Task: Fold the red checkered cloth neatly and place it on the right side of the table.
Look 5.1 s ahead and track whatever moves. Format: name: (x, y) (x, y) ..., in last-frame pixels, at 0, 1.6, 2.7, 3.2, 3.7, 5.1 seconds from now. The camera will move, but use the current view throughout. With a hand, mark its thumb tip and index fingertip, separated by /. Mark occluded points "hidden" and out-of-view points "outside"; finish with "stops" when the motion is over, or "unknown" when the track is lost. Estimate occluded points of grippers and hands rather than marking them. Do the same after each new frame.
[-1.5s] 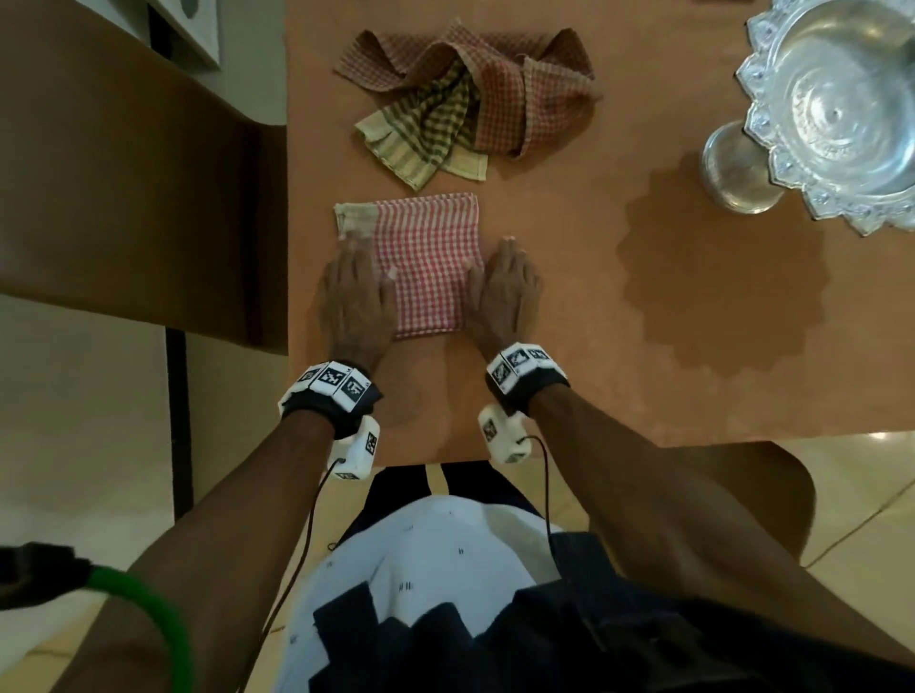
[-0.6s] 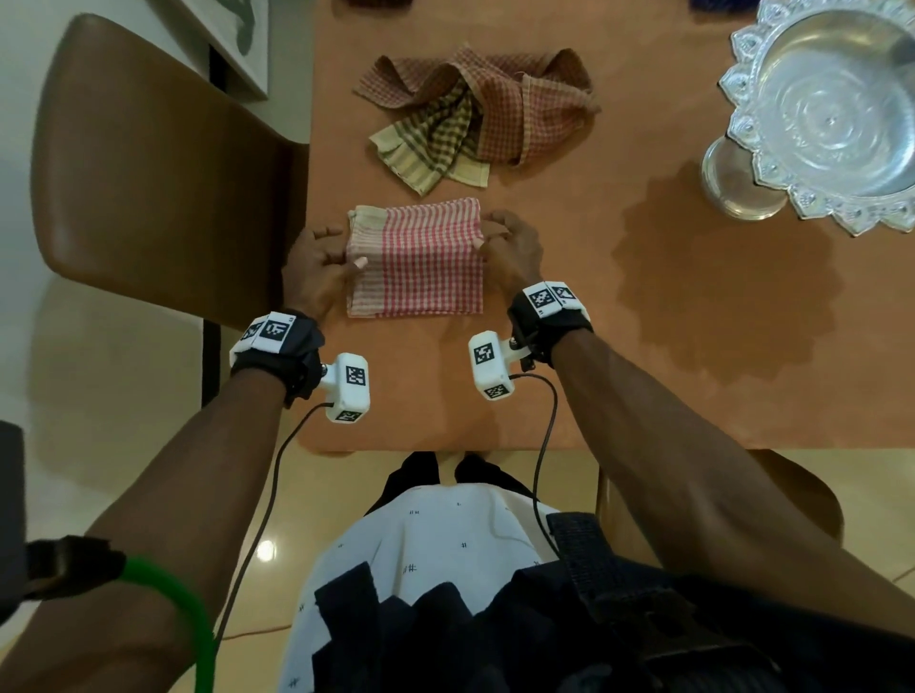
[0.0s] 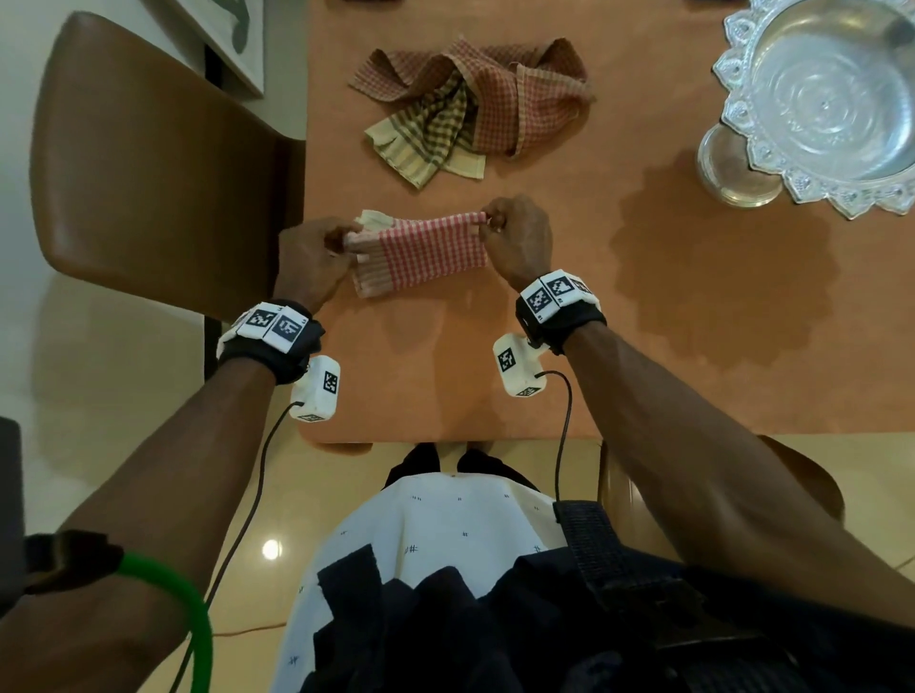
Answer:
red checkered cloth: (420, 251) (472, 268) (412, 267) (411, 273) (421, 278) outside
left hand: (366, 254)/(359, 228) (438, 236)/(441, 250) (401, 259)/(387, 250) (396, 273)/(385, 246) (416, 266)/(398, 238) outside
right hand: (485, 226)/(479, 219) (497, 265)/(534, 263) (398, 307)/(398, 282) unknown

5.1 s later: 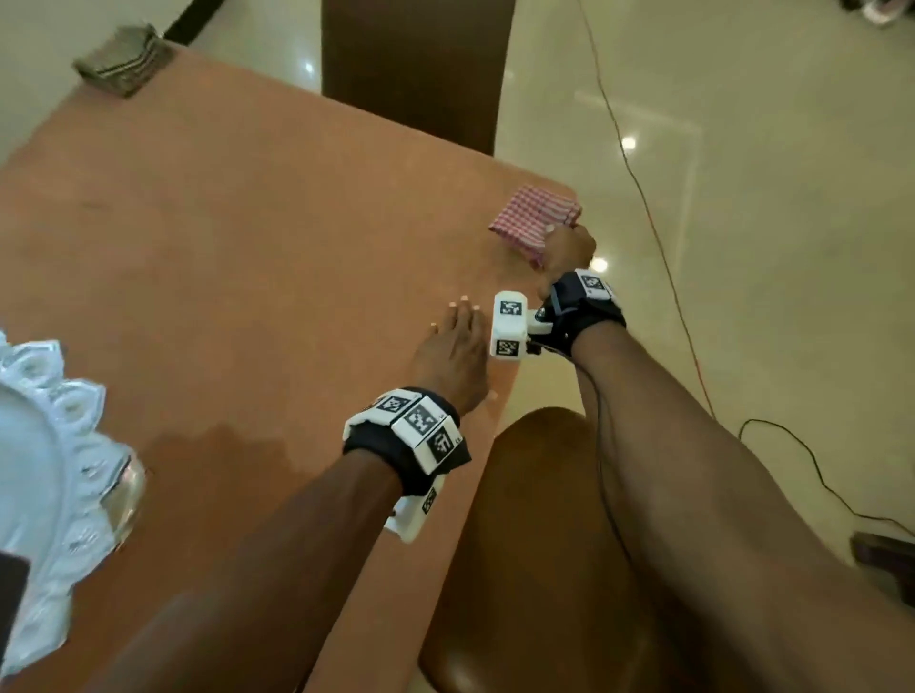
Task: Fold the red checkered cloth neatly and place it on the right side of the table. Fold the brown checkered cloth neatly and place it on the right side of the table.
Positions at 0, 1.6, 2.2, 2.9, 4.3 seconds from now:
left hand: (489, 388)/(474, 306) (364, 483)/(366, 469) outside outside outside
right hand: (550, 235)/(549, 222) (342, 404)/(375, 379) outside outside outside

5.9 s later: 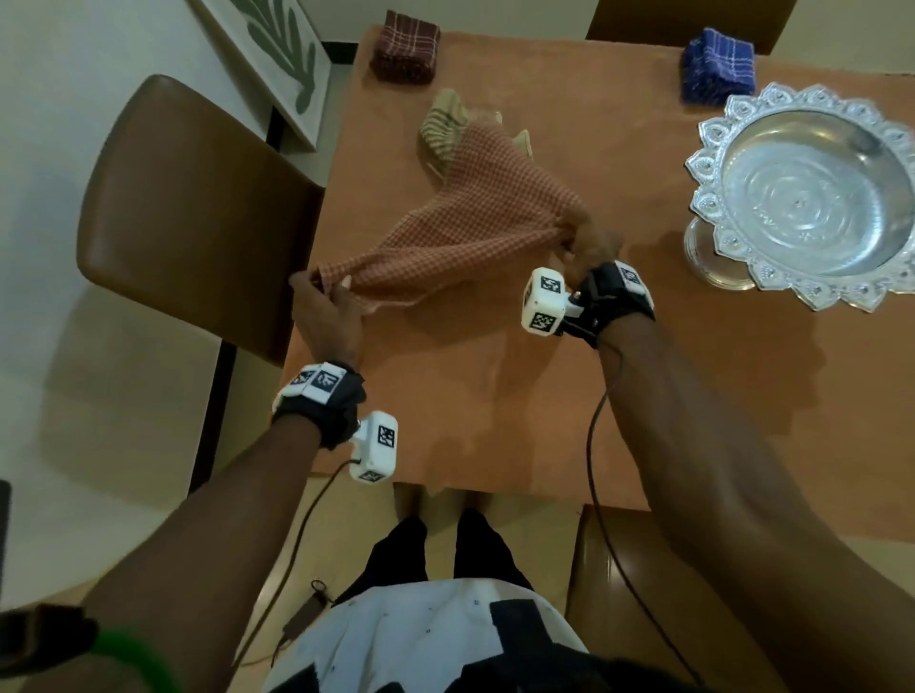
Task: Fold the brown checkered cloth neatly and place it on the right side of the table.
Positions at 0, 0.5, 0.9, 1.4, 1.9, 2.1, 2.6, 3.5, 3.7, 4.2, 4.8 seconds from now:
brown checkered cloth: (469, 221) (480, 316) (487, 352) (472, 348) (486, 339) (489, 340) (489, 340) (489, 340) (489, 340) (489, 340) (493, 321)
left hand: (346, 282)/(322, 281) (369, 356)/(350, 351) (379, 344)/(347, 362) (371, 286)/(332, 283) (358, 236)/(345, 237) (378, 244)/(347, 232) (410, 318)/(380, 295) (423, 330)/(395, 303) unknown

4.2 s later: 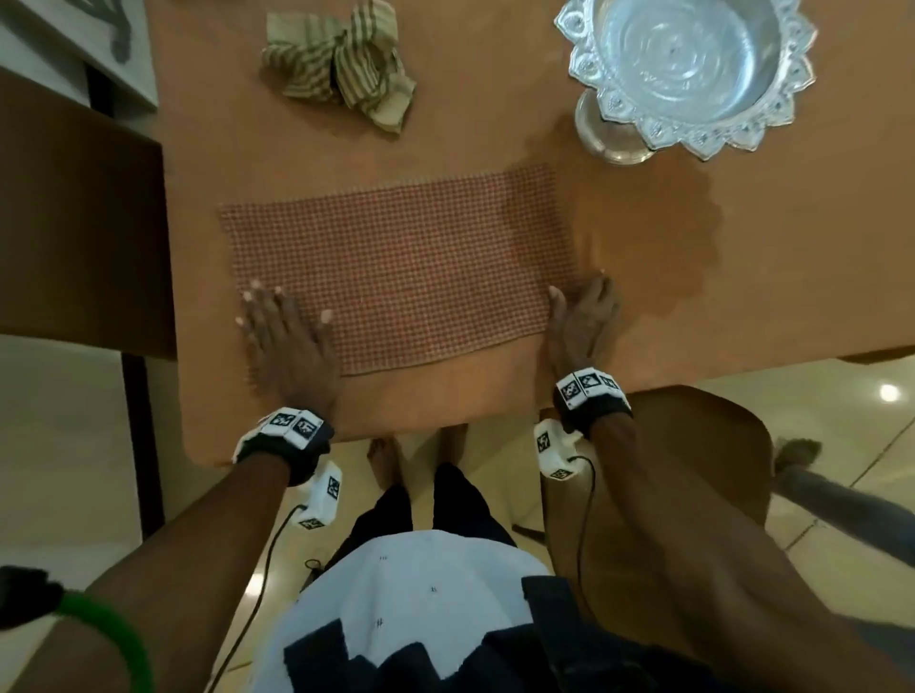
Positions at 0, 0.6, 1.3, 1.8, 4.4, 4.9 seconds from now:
brown checkered cloth: (405, 274) (396, 250) (343, 279) (337, 281) (320, 275) (320, 282)
left hand: (325, 318)/(281, 298) (548, 217)/(513, 254) (277, 232)/(274, 252) (303, 218)/(281, 242) (279, 237)/(256, 215) (252, 274)/(228, 292)
right hand: (554, 285)/(591, 280) (520, 283)/(510, 266) (269, 353)/(265, 350) (267, 342)/(268, 340) (331, 316)/(346, 274) (382, 260)/(415, 269)

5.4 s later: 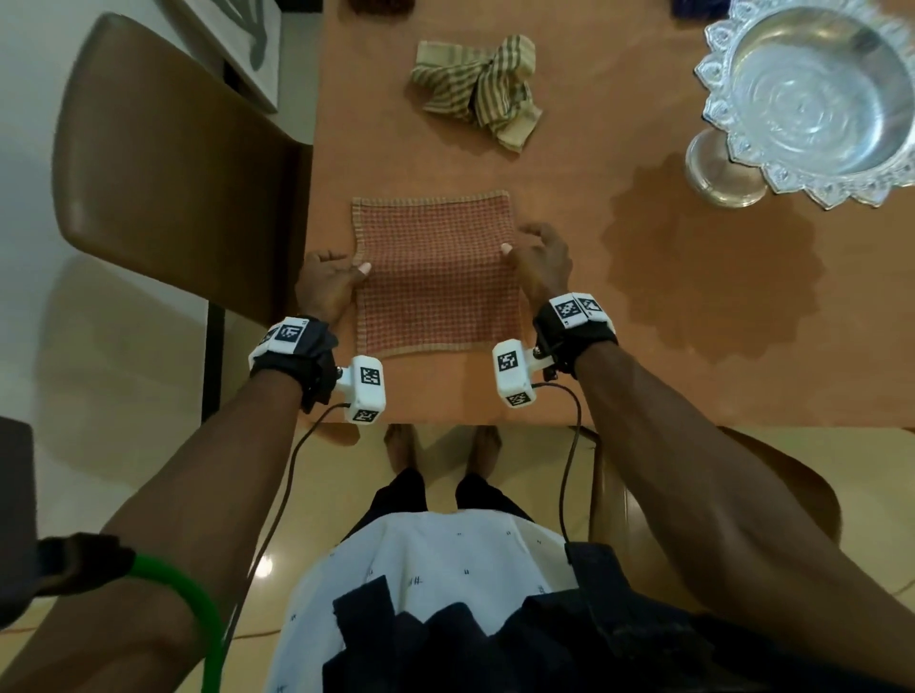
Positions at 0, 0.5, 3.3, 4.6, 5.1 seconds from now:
brown checkered cloth: (435, 272) (436, 242) (433, 289) (424, 298) (423, 297)
left hand: (371, 267)/(346, 259) (362, 228)/(349, 214) (428, 239)/(416, 249) unknown
right hand: (505, 245)/(513, 233) (512, 216)/(514, 200) (415, 300)/(407, 272) unknown

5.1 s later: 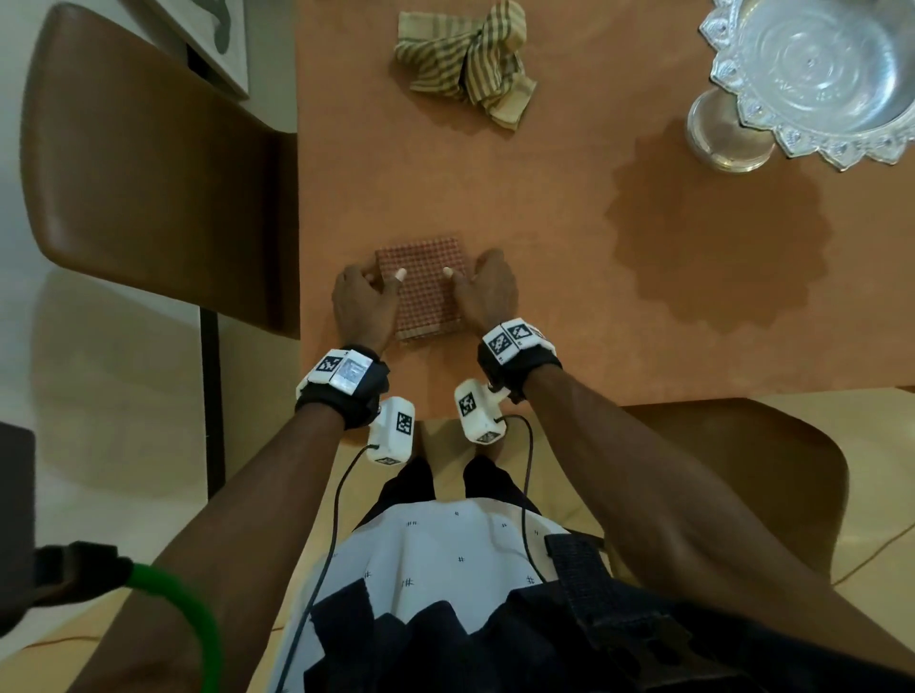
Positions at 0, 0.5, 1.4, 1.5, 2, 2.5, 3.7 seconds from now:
brown checkered cloth: (425, 287) (432, 276) (478, 253) (485, 250) (498, 258) (493, 264) (653, 301)
left hand: (400, 268)/(380, 275) (430, 285)/(411, 284) (476, 267)/(427, 220) (485, 274)/(448, 208) (497, 258)/(462, 232) (499, 299)/(475, 231) (675, 312)/(654, 307)
right hand: (448, 268)/(476, 270) (455, 275)/(470, 281) (517, 269)/(535, 218) (520, 277)/(530, 221) (526, 256)/(546, 231) (528, 292)/(540, 251) (699, 306)/(715, 300)

